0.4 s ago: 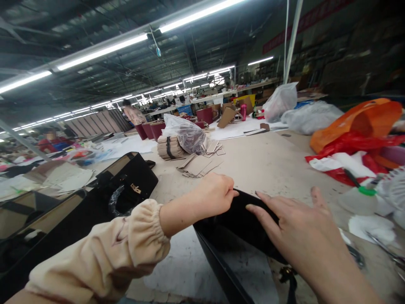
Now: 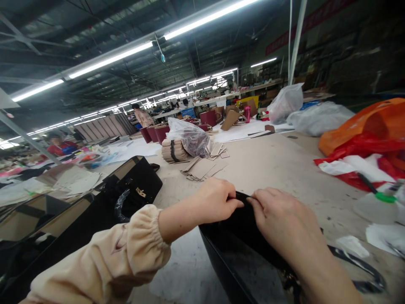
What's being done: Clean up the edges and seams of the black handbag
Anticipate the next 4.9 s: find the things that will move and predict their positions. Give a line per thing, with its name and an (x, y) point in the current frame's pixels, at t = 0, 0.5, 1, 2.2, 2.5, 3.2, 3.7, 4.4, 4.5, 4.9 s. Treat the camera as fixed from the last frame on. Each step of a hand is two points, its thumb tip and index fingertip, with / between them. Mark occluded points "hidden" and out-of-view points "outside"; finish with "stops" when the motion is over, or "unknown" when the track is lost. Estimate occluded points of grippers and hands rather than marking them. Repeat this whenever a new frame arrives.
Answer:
black handbag: (249, 252) (251, 249) (253, 247) (249, 261) outside (286, 303) (282, 297) (286, 301) (287, 301) (291, 298)
left hand: (243, 204)/(232, 204) (234, 194)/(226, 198) (235, 191)/(225, 195) (236, 191)/(229, 193) (259, 241)/(256, 228) (270, 226)/(259, 226) (271, 218)/(265, 220) (272, 215)/(271, 220) (272, 215)/(271, 220) (276, 217)/(274, 222)
right hand: (255, 200)/(258, 207) (256, 200)/(260, 207) (256, 202)/(260, 211) (241, 196)/(247, 199) (275, 240)/(279, 249) (293, 243)/(309, 268) (291, 242)/(314, 273) (287, 234)/(298, 243) (288, 230)/(293, 235) (295, 223)/(306, 242)

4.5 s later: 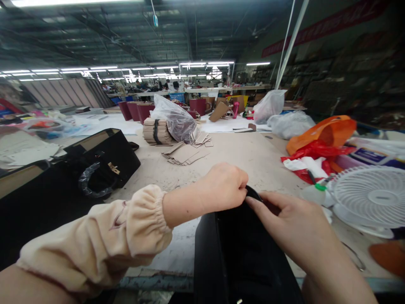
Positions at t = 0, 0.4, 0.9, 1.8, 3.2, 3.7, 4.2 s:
black handbag: (240, 252) (244, 250) (245, 248) (235, 245) (234, 240) (235, 238) (234, 235)
left hand: (242, 189)/(240, 194) (244, 191)/(242, 196) (228, 207)/(237, 182) (229, 197)/(227, 199) (233, 194)/(224, 195) (233, 189)/(224, 195) (231, 189)/(224, 195)
right hand: (252, 200)/(254, 206) (257, 196)/(262, 211) (262, 196)/(264, 210) (251, 194)/(252, 209) (248, 195)/(254, 210) (246, 194)/(244, 196) (246, 189)/(243, 197)

